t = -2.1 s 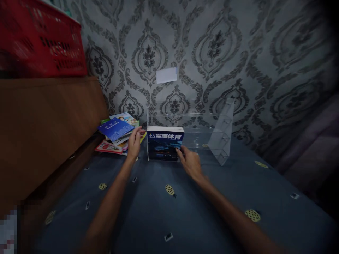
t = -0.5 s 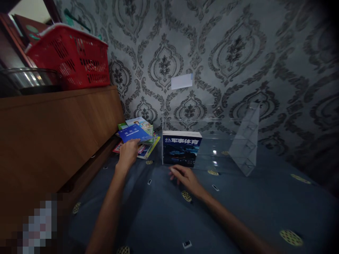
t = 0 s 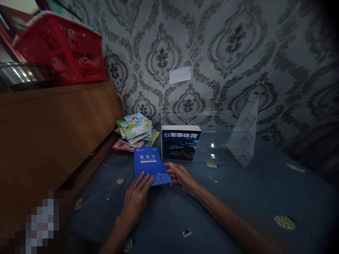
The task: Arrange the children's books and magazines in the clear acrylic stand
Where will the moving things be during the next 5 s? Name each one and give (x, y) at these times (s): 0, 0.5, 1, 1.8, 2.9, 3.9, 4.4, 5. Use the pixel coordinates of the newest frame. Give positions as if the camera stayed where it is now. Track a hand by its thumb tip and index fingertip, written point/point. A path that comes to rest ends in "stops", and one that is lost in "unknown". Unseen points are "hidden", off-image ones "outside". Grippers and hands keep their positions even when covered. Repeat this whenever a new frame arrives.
blue booklet with white lettering: (150, 166) (177, 196) (180, 198) (179, 201) (181, 198) (181, 199) (181, 199) (181, 193)
left hand: (142, 185)/(154, 176) (171, 230)/(182, 219) (168, 187)/(169, 175) (174, 186)/(174, 174) (194, 233)/(186, 190) (174, 199)/(165, 175) (165, 173)/(163, 163) (167, 190)/(167, 187)
right hand: (167, 162)/(163, 165) (189, 199)/(184, 185) (169, 192)/(168, 175) (177, 186)/(179, 170) (186, 197)/(187, 177) (196, 236)/(190, 192) (197, 237)/(189, 192) (198, 196)/(195, 180)

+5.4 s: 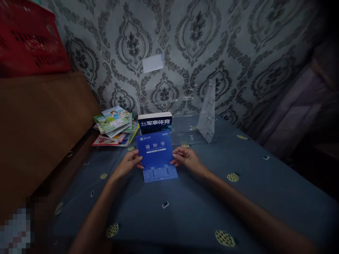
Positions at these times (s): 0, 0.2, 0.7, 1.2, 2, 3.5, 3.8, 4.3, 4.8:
blue booklet with white lettering: (157, 157) (157, 142) (160, 120) (156, 127) (154, 128) (156, 133) stops
left hand: (146, 158)/(147, 155) (145, 146)/(147, 146) (143, 124)/(143, 127) (142, 127)/(142, 131) (141, 128)/(141, 133) (141, 134)/(142, 138) (141, 134)/(142, 137) (141, 133)/(143, 136) (142, 135)/(142, 133)
right hand: (170, 154)/(173, 154) (171, 144)/(173, 145) (173, 123)/(175, 123) (169, 127)/(171, 128) (168, 130)/(169, 133) (168, 133)/(169, 137) (168, 133)/(169, 137) (168, 133)/(169, 137) (169, 133)/(171, 132)

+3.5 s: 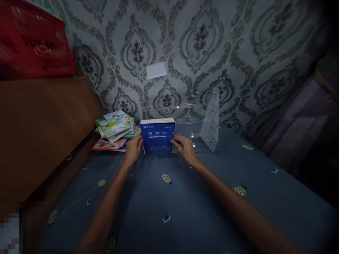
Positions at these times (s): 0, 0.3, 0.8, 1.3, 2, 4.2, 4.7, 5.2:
light blue book with girl in straw hat: (118, 118) (118, 118) (118, 118) (118, 118) (118, 118) hidden (116, 128) (119, 137)
left hand: (143, 139)/(143, 144) (142, 139)/(143, 143) (142, 139)/(144, 142) (143, 140)/(143, 139) (145, 139)/(143, 131) unknown
right hand: (170, 140)/(171, 144) (170, 140)/(171, 144) (170, 140)/(171, 144) (171, 140)/(173, 139) (170, 141)/(169, 138) (168, 153)/(168, 156) (165, 155)/(166, 159) (137, 138)/(131, 144)

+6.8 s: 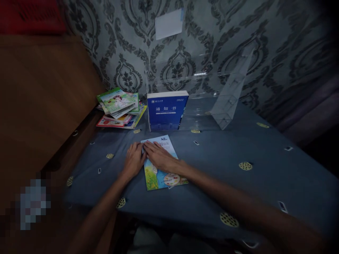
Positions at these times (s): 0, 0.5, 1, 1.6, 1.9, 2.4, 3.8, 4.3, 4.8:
left hand: (143, 151)/(145, 145) (142, 151)/(143, 143) (158, 148)/(165, 137) (152, 145)/(146, 137) (151, 145)/(148, 138) (165, 149)/(166, 139) (180, 192)/(199, 194) (169, 188)/(187, 187) (150, 148)/(153, 140)
right hand: (148, 155)/(142, 147) (155, 150)/(159, 137) (163, 148)/(161, 136) (164, 148)/(163, 136) (163, 148)/(163, 136) (166, 146)/(162, 136) (163, 145)/(161, 136) (162, 145)/(164, 138) (162, 147)/(161, 139)

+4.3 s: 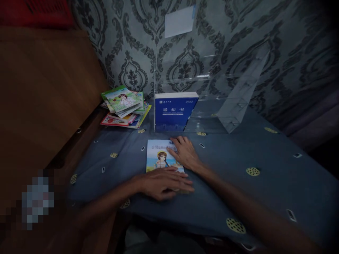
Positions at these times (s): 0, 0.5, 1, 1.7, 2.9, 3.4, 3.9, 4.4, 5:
light blue book with girl in straw hat: (164, 163) (165, 164) (163, 164) (164, 163) (165, 162) (165, 161) (165, 161) (165, 160) (163, 151)
left hand: (176, 191)/(194, 191) (155, 149)/(158, 141) (150, 148)/(156, 141) (149, 147)/(153, 140) (148, 148)/(145, 142) (156, 150)/(155, 143) (154, 150)/(154, 142) (160, 147)/(157, 142) (154, 139)/(150, 132)
right hand: (167, 147)/(169, 139) (167, 149)/(166, 140) (156, 188)/(144, 180) (171, 154)/(171, 141) (177, 190)/(177, 158) (160, 153)/(162, 140) (169, 164)/(171, 149) (169, 164)/(172, 147) (173, 160)/(173, 142)

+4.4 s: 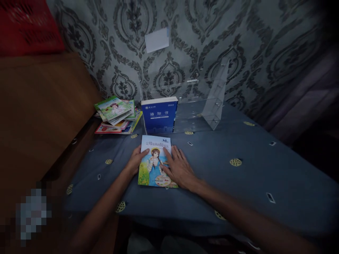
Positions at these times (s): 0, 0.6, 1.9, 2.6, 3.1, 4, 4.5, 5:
light blue book with girl in straw hat: (157, 160) (153, 151) (154, 150) (156, 148) (155, 146) (160, 142) (168, 141) (164, 143)
left hand: (150, 148)/(149, 144) (144, 141)/(141, 135) (152, 158)/(154, 155) (148, 157)/(151, 153) (145, 152)/(145, 150) (152, 150)/(150, 152) unknown
right hand: (161, 164)/(163, 148) (162, 159)/(163, 143) (170, 156)/(164, 152) (171, 155)/(167, 153) (173, 154)/(169, 153) (177, 151)/(171, 150) (172, 155)/(176, 156) (174, 160)/(179, 165)

